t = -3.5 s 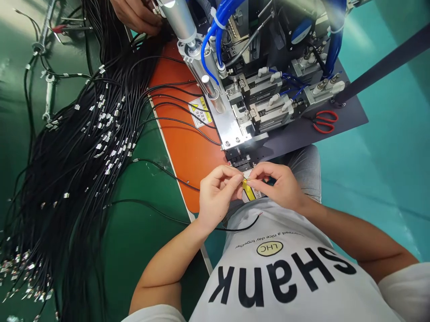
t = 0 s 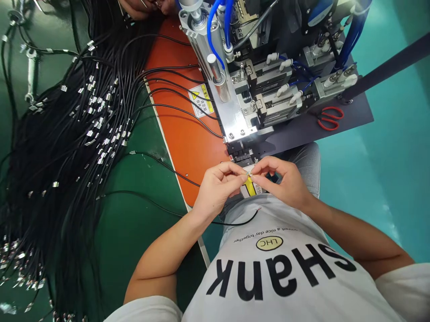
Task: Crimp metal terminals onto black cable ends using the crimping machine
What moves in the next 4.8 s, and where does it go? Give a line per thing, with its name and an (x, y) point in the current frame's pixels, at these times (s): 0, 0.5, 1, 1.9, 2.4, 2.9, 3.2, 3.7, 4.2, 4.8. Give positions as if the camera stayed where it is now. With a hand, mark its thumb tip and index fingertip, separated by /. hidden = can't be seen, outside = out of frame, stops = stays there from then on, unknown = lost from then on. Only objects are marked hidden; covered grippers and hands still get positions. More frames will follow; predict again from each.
left hand: (249, 176)/(244, 176) (247, 175)/(243, 177) (251, 177)/(246, 178) (254, 188)/(251, 188) (256, 189)/(249, 183) (250, 174)/(247, 176) (252, 176)/(247, 178) (249, 175)/(244, 176) stops
right hand: (253, 178)/(253, 177) (250, 174)/(251, 177) (250, 169)/(253, 172) (254, 177)/(259, 184) (253, 177)/(257, 182) (256, 174)/(254, 174) (255, 174)/(256, 177) (253, 177)/(254, 179) (254, 176)/(254, 178) (251, 175)/(251, 175)

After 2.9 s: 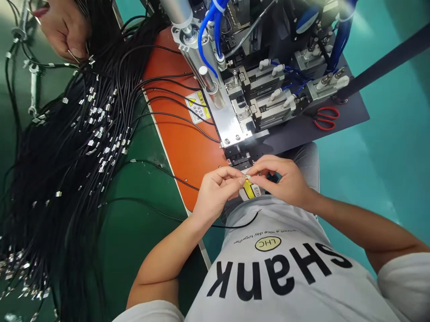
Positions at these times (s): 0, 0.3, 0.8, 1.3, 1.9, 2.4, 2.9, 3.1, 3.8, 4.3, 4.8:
black cable: (167, 171) (166, 173) (165, 171) (165, 173) (164, 172) (163, 173) (162, 173) (162, 172) (166, 151) (170, 146) (174, 147)
left hand: (246, 179)/(243, 180) (248, 181)/(244, 183) (245, 179)/(241, 181) (246, 179)/(242, 182) (245, 178)/(241, 182) (244, 178)/(241, 181) (244, 180)/(242, 184) (244, 186)/(244, 186) (234, 162)/(238, 157) (231, 162)/(239, 156) (231, 162)/(241, 156)
right hand: (252, 178)/(250, 179) (251, 178)/(252, 181) (249, 181)/(250, 183) (250, 180)/(250, 182) (247, 179)/(247, 179) (248, 180)/(249, 178) (246, 178)/(246, 180) (250, 177)/(251, 183) (247, 151)/(250, 156) stops

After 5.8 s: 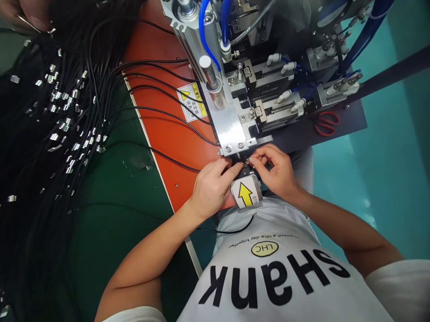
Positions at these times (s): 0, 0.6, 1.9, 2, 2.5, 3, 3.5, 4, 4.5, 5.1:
black cable: (160, 153) (160, 154) (160, 153) (162, 154) (161, 153) (162, 150) (158, 146) (145, 129) (144, 117) (150, 99)
left hand: (232, 173)/(241, 164) (230, 173)/(241, 164) (231, 173)/(244, 165) (231, 173)/(245, 165) (234, 174)/(243, 164) (233, 174)/(244, 166) (218, 191)/(226, 171) (217, 184)/(219, 162) (100, 130)/(108, 126) (222, 255)/(226, 243)
right hand: (253, 159)/(253, 161) (252, 158)/(256, 162) (253, 156)/(255, 161) (257, 159)/(257, 161) (257, 163)/(256, 165) (261, 161)/(255, 158) (249, 157)/(254, 165) (276, 168)/(267, 170) (285, 178)/(279, 177) (279, 204)/(277, 205)

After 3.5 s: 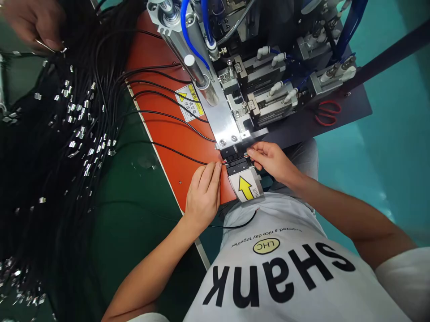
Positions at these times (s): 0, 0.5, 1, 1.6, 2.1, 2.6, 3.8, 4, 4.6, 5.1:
black cable: (161, 146) (148, 130) (147, 120) (153, 102) stops
black cable: (144, 208) (144, 208) (144, 208) (139, 210) (126, 210) (119, 224) (131, 218) (132, 216) stops
left hand: (217, 184)/(223, 164) (215, 177)/(215, 156) (108, 133)/(115, 129) (223, 243)/(227, 233) (212, 199)/(218, 189) (206, 197)/(213, 189) (245, 185)/(248, 184) (245, 183)/(247, 181) (245, 184)/(246, 180) (243, 178)/(242, 178)
right hand: (244, 150)/(251, 157) (272, 159)/(265, 162) (282, 168)/(277, 168) (275, 193)/(275, 195) (258, 194)/(253, 188) (258, 187)/(253, 181) (255, 180)/(252, 182) (253, 188)/(247, 189) (248, 180)/(250, 182) (247, 180)/(249, 184)

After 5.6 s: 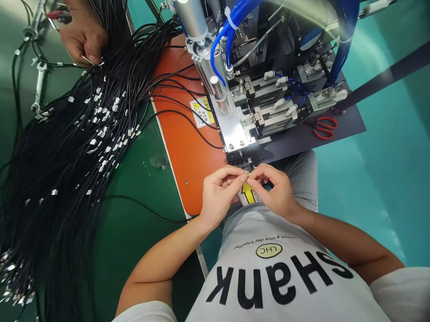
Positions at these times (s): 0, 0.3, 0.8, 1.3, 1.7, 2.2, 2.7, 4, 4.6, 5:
black cable: (144, 206) (144, 207) (147, 206) (147, 207) (148, 206) (149, 206) (146, 207) (162, 197) (161, 188) (162, 187)
left hand: (247, 176)/(246, 177) (247, 176)/(245, 180) (250, 177)/(246, 181) (249, 177)/(246, 181) (249, 176)/(246, 180) (248, 175)/(244, 179) (247, 176)/(243, 180) (232, 170)/(239, 163) (231, 166)/(240, 160) (232, 165)/(240, 160)
right hand: (250, 180)/(250, 184) (251, 179)/(251, 179) (252, 178)/(251, 180) (252, 178)/(251, 178) (251, 177)/(250, 178) (250, 177)/(251, 179) (253, 177)/(246, 171) (253, 158)/(253, 161) (251, 155)/(252, 158) (251, 155)/(252, 159)

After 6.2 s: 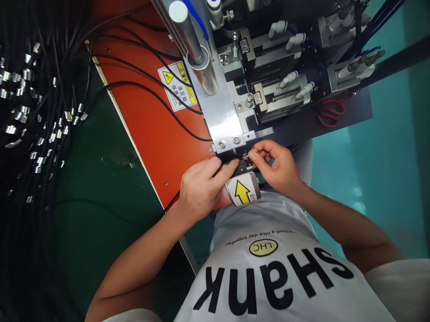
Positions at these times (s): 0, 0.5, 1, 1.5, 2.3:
black cable: (116, 215) (115, 216) (110, 220) (113, 221) (113, 223)

